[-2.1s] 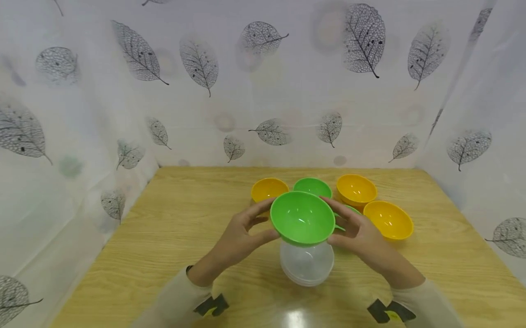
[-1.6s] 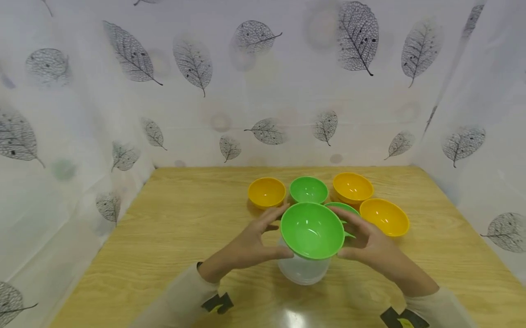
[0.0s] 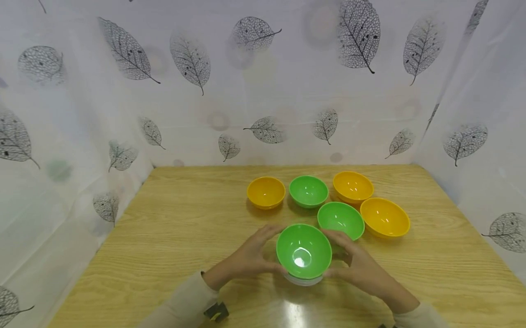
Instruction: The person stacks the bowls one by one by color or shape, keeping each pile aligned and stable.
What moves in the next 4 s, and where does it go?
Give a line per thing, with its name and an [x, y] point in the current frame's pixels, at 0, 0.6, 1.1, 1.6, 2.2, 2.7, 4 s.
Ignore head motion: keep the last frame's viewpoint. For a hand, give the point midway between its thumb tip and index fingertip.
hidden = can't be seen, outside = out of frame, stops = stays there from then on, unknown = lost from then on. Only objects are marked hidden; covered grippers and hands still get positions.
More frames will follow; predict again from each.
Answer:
left hand: [286, 249] [288, 251] [287, 250] [285, 240] [279, 164] [299, 131] [302, 161]
right hand: [320, 251] [320, 252] [321, 251] [327, 244] [347, 216] [358, 179] unknown

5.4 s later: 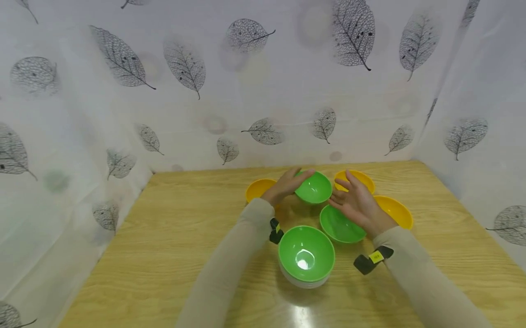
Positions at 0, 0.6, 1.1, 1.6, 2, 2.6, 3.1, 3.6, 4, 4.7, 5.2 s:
green plastic bowl: [313, 188] [316, 181] [322, 170] [322, 173] [319, 180] [314, 188] [312, 197] [308, 213] [304, 223] [305, 250] [305, 252]
left hand: [308, 169] [308, 165] [311, 165] [306, 166] [300, 172] [299, 184] [294, 192] [292, 206] [290, 218] [291, 245] [292, 248]
right hand: [342, 176] [338, 179] [338, 174] [342, 176] [341, 180] [337, 188] [334, 198] [331, 210] [327, 222] [325, 249] [325, 251]

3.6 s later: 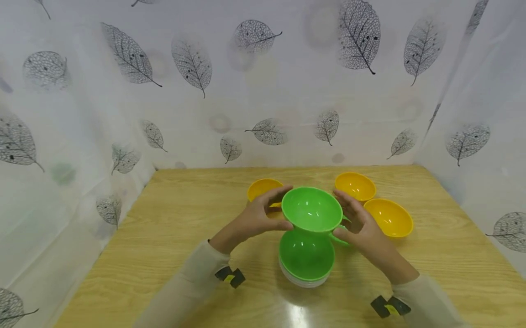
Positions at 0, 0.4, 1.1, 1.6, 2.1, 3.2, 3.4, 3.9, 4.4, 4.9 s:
green plastic bowl: [311, 210] [308, 221] [308, 247] [308, 249] [307, 249] [322, 260] stops
left hand: [295, 205] [293, 216] [293, 244] [294, 247] [292, 247] [300, 210] [311, 190] [358, 177] [350, 189] [342, 195]
right hand: [333, 210] [329, 221] [327, 248] [326, 251] [326, 251] [347, 228] [365, 219] [393, 217] [419, 214] [414, 221]

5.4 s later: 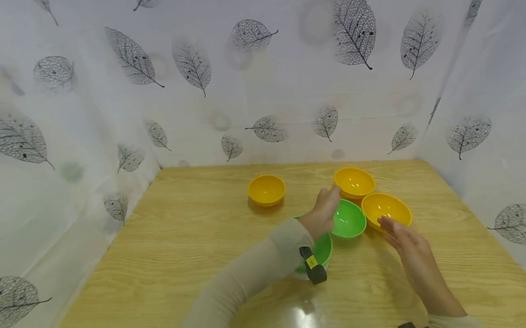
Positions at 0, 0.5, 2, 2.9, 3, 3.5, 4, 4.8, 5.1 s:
green plastic bowl: [347, 220] [347, 220] [367, 206] [373, 206] [368, 207] [342, 213] [316, 226] [305, 238] [304, 239]
left hand: [332, 188] [335, 193] [348, 187] [347, 197] [343, 197] [321, 208] [299, 217] [290, 233] [291, 235]
right hand: [388, 221] [373, 226] [383, 218] [388, 215] [383, 215] [362, 217] [335, 229] [319, 237] [318, 238]

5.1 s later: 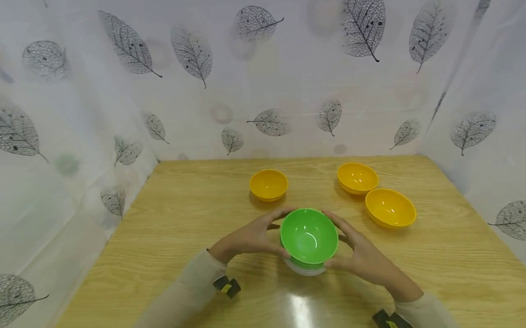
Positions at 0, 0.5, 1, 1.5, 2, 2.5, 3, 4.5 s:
green plastic bowl: [309, 236] [309, 237] [307, 237] [294, 242] stops
yellow plastic bowl: [269, 185] [269, 185] [269, 185] [269, 185] [269, 185] [269, 185] [269, 185] [271, 174]
left hand: [296, 232] [296, 232] [295, 234] [280, 211] [233, 154] [217, 163] [232, 175] [255, 168]
right hand: [324, 236] [324, 236] [325, 237] [341, 213] [338, 158] [305, 155] [295, 170] [294, 167]

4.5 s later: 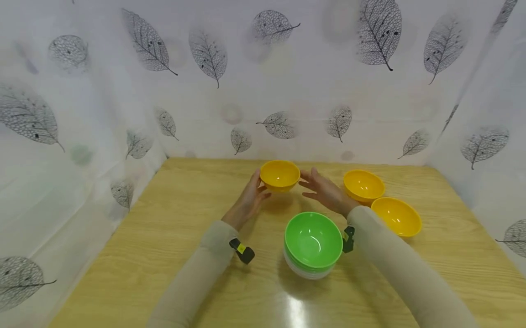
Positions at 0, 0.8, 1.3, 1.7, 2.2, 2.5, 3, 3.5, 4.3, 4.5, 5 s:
yellow plastic bowl: [279, 176] [301, 165] [309, 174] [314, 185] [322, 209] [321, 225] [317, 235] stops
left hand: [264, 169] [280, 164] [291, 171] [296, 181] [303, 203] [305, 218] [303, 228] [301, 231] [301, 231] [301, 230] [298, 210]
right hand: [303, 170] [319, 163] [325, 172] [334, 180] [345, 203] [344, 220] [338, 234] [336, 237] [336, 236] [336, 235] [357, 223]

